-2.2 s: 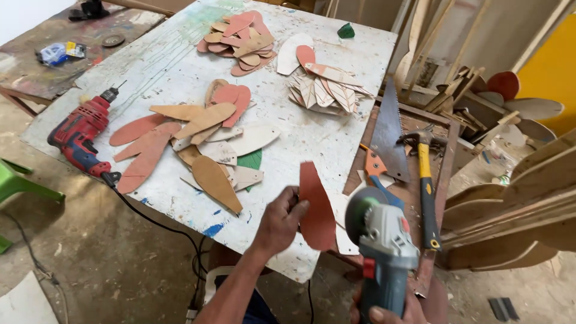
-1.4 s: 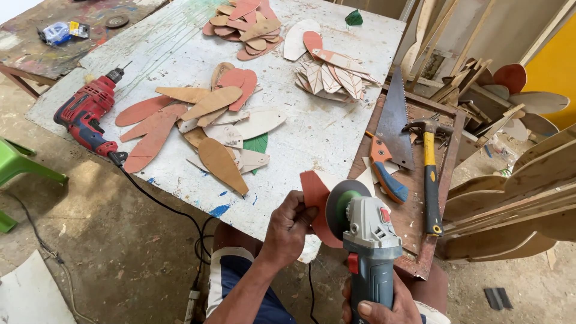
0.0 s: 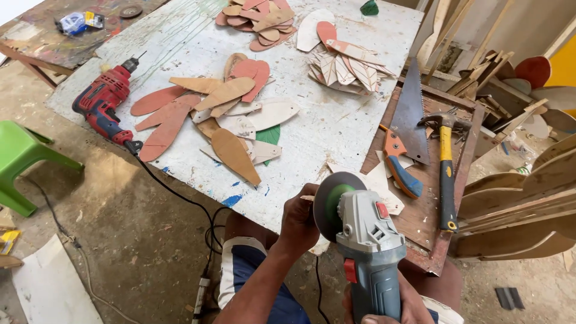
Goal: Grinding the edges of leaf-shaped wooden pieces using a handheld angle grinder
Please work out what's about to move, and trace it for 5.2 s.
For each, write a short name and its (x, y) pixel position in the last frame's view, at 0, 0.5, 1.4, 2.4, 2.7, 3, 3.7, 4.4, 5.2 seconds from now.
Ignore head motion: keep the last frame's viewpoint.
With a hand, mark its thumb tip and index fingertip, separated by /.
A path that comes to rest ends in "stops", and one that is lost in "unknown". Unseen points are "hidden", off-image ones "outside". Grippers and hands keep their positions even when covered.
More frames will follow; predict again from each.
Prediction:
gray and teal angle grinder: (370, 252) (384, 259) (401, 252) (398, 263) (398, 255) (386, 254) (397, 261) (394, 256) (391, 259)
red and tan leaf-shaped wooden piece: (308, 198) (312, 201) (304, 195) (287, 193) (298, 197) (319, 197) (331, 208) (333, 205) (329, 196)
left hand: (327, 203)/(330, 206) (322, 202)/(324, 196) (303, 201)/(300, 191) (306, 205)/(294, 177) (299, 197)/(308, 187) (315, 202)/(324, 198) (321, 212)/(326, 202) (331, 206)/(325, 197) (323, 196)/(314, 178)
right hand: (363, 313)/(359, 257) (379, 313)/(373, 270) (399, 298)/(381, 268) (394, 296)/(382, 272) (395, 296)/(382, 272) (386, 300)/(372, 270) (409, 319)/(372, 276) (403, 310)/(373, 283) (402, 310)/(376, 271)

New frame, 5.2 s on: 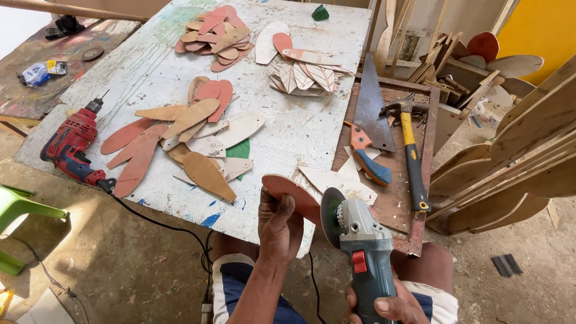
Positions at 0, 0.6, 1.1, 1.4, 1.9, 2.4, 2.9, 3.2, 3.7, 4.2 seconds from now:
gray and teal angle grinder: (365, 249) (383, 253) (364, 234) (365, 242) (381, 253) (392, 253) (386, 250) (379, 248) (364, 239) (368, 248)
red and tan leaf-shaped wooden piece: (297, 199) (280, 187) (311, 215) (306, 210) (288, 197) (278, 211) (285, 211) (282, 222) (306, 218) (302, 202)
left hand: (290, 200)/(280, 184) (266, 184)/(258, 174) (303, 212)/(303, 208) (297, 213)/(291, 214) (275, 204)/(262, 197) (273, 200)/(265, 185) (289, 206)/(278, 189) (289, 206)/(284, 186) (306, 197)/(308, 193) (291, 187)/(288, 194)
right hand: (379, 297)/(354, 263) (387, 292)/(369, 282) (358, 280)/(347, 246) (363, 288)/(351, 261) (380, 294)/(368, 270) (387, 292)/(378, 275) (382, 286)/(376, 264) (377, 283)/(369, 264) (364, 283)/(351, 257) (372, 294)/(355, 266)

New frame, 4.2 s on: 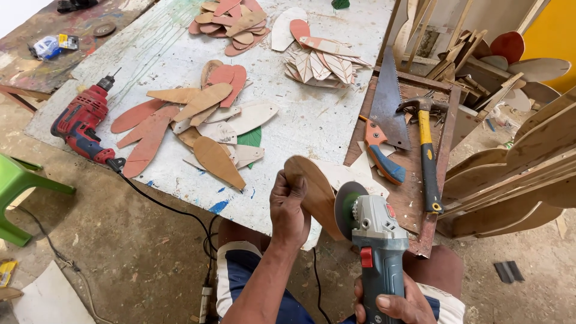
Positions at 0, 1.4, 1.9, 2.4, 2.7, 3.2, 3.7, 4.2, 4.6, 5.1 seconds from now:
gray and teal angle grinder: (379, 246) (381, 263) (389, 253) (394, 249) (395, 238) (373, 240) (384, 251) (375, 244) (376, 246) (381, 254)
red and tan leaf-shaped wooden piece: (315, 194) (272, 173) (284, 191) (309, 175) (321, 186) (321, 191) (294, 171) (294, 191) (294, 192) (275, 178)
left hand: (304, 179)/(301, 186) (257, 171)/(236, 167) (281, 199)/(265, 174) (305, 183)/(303, 179) (319, 186)/(323, 178) (321, 189)/(324, 181) (287, 180)/(288, 171) (282, 193)/(293, 187) (285, 196)/(296, 189) (276, 183)/(291, 181)
right hand: (381, 292)/(363, 263) (379, 304)/(373, 275) (385, 289)/(375, 266) (389, 285)/(381, 265) (389, 279)/(373, 259) (368, 283)/(355, 251) (379, 297)/(371, 269) (379, 301)/(361, 264) (387, 305)/(361, 271) (391, 307)/(368, 274)

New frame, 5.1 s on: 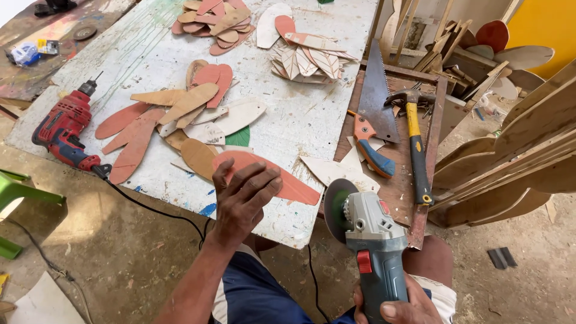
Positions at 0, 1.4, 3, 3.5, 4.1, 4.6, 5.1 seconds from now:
gray and teal angle grinder: (374, 248) (380, 233) hidden hidden (370, 213) (358, 228) (366, 237)
red and tan leaf-shaped wooden piece: (266, 176) (294, 209) (247, 74) (239, 43) stops
red and tan leaf-shaped wooden piece: (191, 102) (191, 102) (191, 102) (195, 95) (289, 179) (300, 197) (292, 176)
left hand: (266, 182)/(281, 180) (288, 213)/(291, 196) (211, 82)/(217, 88) (197, 102)/(179, 87) (284, 176)/(278, 148) (295, 200)/(294, 174) (288, 181)/(271, 158)
right hand: (387, 299)/(363, 268) (374, 283)/(362, 246) unknown

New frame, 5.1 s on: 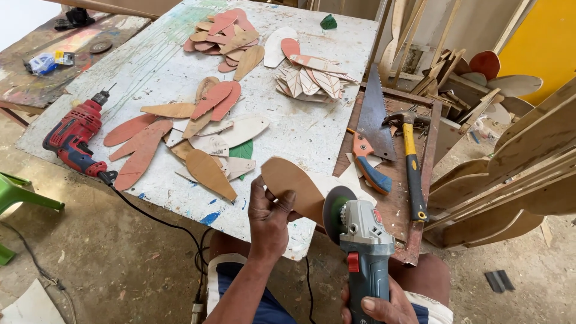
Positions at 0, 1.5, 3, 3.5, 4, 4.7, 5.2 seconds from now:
gray and teal angle grinder: (365, 252) (353, 263) (358, 260) (357, 259) (354, 260) (363, 254) (357, 258)
red and tan leaf-shaped wooden piece: (295, 189) (294, 222) (282, 219) (267, 211) (285, 221) (300, 217) (271, 203)
left hand: (292, 193)/(275, 171) (287, 193)/(284, 176) (282, 223)/(283, 214) (271, 217)/(278, 215) (283, 225)/(282, 219) (293, 220)/(289, 216) (259, 202)/(237, 181)
right hand: (367, 293)/(352, 265) (350, 313)/(346, 271) (363, 303)/(343, 302) (366, 306)/(344, 293) (368, 309)/(343, 285) (382, 303)/(348, 269) (372, 299)/(354, 274)

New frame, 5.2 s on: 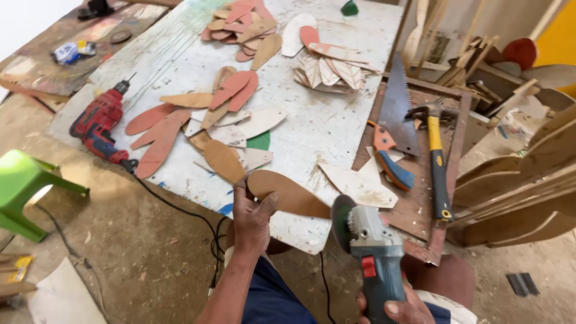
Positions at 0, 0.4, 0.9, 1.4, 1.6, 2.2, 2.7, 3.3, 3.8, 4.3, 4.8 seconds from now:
gray and teal angle grinder: (375, 254) (372, 250) (336, 247) (375, 243) (377, 244) (359, 249) (371, 252) (365, 258) (365, 252) (363, 246) (358, 250)
red and tan leaf-shaped wooden piece: (288, 195) (287, 207) (276, 222) (282, 215) (287, 206) (297, 222) (291, 221) (282, 217) (286, 223) (300, 228) (305, 227)
left hand: (276, 194)/(254, 172) (269, 214)/(260, 214) (271, 224)/(270, 224) (265, 232)/(264, 212) (287, 218)/(270, 203) (286, 229)/(299, 213) (281, 226)/(290, 218) (265, 222)/(279, 213) (279, 231)/(282, 228) (300, 238)/(298, 222) (308, 236)/(307, 230)
right hand: (391, 296)/(371, 270) (375, 294)/(363, 274) (331, 283)/(327, 256) (361, 267)/(367, 253) (362, 273)/(365, 248) (350, 283)/(350, 257) (376, 300)/(357, 271) (381, 307)/(351, 273) (379, 300)/(354, 277) (368, 287)/(349, 260) (363, 291)/(343, 263)

